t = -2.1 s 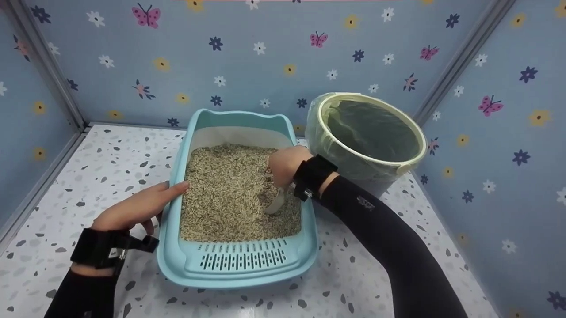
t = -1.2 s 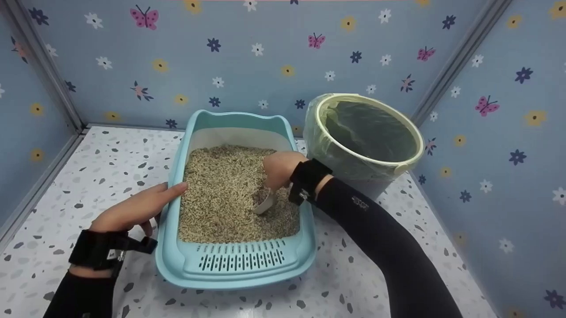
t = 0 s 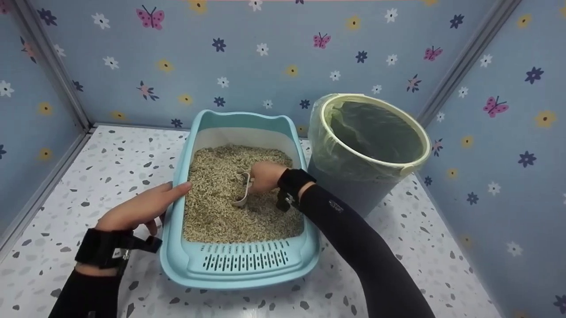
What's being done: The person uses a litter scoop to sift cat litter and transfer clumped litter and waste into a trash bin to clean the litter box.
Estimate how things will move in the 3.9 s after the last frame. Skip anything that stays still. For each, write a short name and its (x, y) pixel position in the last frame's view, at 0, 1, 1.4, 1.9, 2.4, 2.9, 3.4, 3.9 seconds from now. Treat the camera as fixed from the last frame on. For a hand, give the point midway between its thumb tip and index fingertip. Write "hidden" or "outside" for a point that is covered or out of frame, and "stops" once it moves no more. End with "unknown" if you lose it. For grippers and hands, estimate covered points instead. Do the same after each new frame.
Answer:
white slotted litter scoop: (241, 192) (233, 191) (230, 190) (227, 189) (225, 189) (222, 188) (213, 181) (215, 172)
right hand: (248, 182) (237, 188) (235, 188) (233, 186) (232, 185) (231, 183) (230, 182) (232, 177)

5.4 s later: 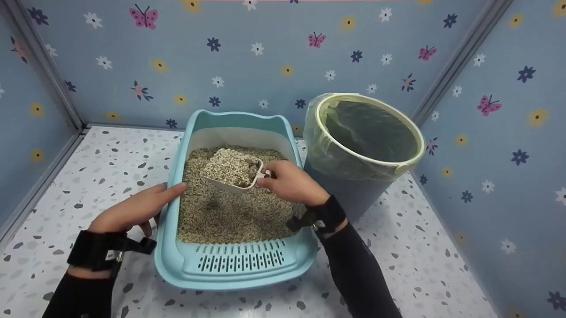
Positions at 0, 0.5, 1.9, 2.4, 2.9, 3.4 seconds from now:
white slotted litter scoop: (233, 171) (246, 177) (260, 186) (257, 186) (251, 183) (259, 187)
right hand: (255, 179) (267, 186) (279, 188) stops

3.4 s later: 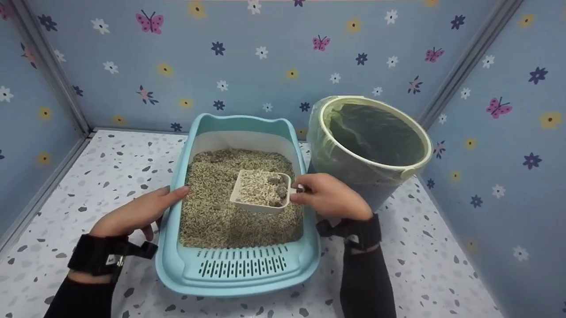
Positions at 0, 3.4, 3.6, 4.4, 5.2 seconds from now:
white slotted litter scoop: (262, 191) (260, 191) (265, 194) (252, 197) (270, 194)
bunch of gray litter clumps: (279, 189) (272, 191) (273, 195) (253, 199) (271, 196)

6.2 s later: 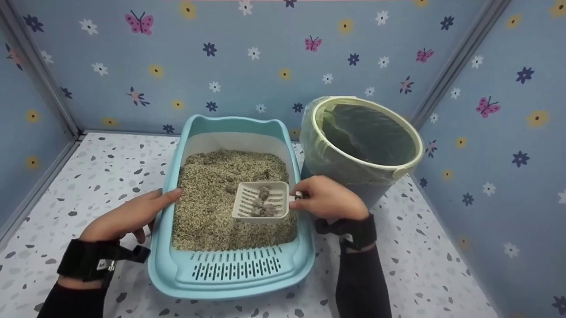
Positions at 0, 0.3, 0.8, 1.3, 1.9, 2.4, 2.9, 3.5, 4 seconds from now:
white slotted litter scoop: (263, 201) (266, 200) (258, 197) (256, 190) (273, 164) (307, 135) (348, 114) (370, 121) (372, 124)
bunch of gray litter clumps: (264, 203) (266, 203) (257, 199) (257, 192) (273, 165) (306, 134) (348, 115) (368, 124) (370, 128)
right hand: (282, 201) (284, 200) (280, 199) (279, 194) (300, 169) (333, 142) (369, 128) (388, 134) (393, 134)

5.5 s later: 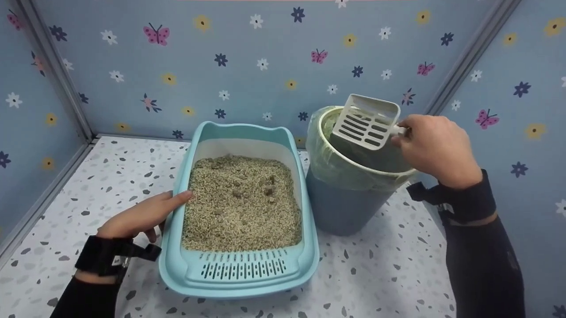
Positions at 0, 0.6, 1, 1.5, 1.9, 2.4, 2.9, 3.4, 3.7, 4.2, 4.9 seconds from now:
white slotted litter scoop: (367, 122) (289, 162) (272, 184) (283, 198) (280, 199) (273, 196) (262, 194) (256, 193) (251, 190) (241, 189) (233, 186)
right hand: (388, 136) (313, 162) (289, 178) (280, 170) (273, 170) (273, 165) (267, 170) (260, 175) (261, 174) (246, 184) (239, 183)

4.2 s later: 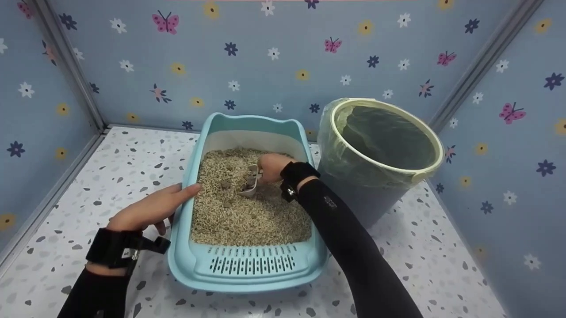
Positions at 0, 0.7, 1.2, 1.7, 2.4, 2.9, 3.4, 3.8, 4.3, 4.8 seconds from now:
white slotted litter scoop: (250, 182) (242, 179) (234, 178) (231, 178) (221, 176) (220, 173) (223, 170) (230, 165) (241, 165) (258, 176)
right hand: (255, 177) (248, 176) (239, 177) (240, 176) (240, 173) (241, 172) (243, 172) (249, 170) (261, 173) (276, 182)

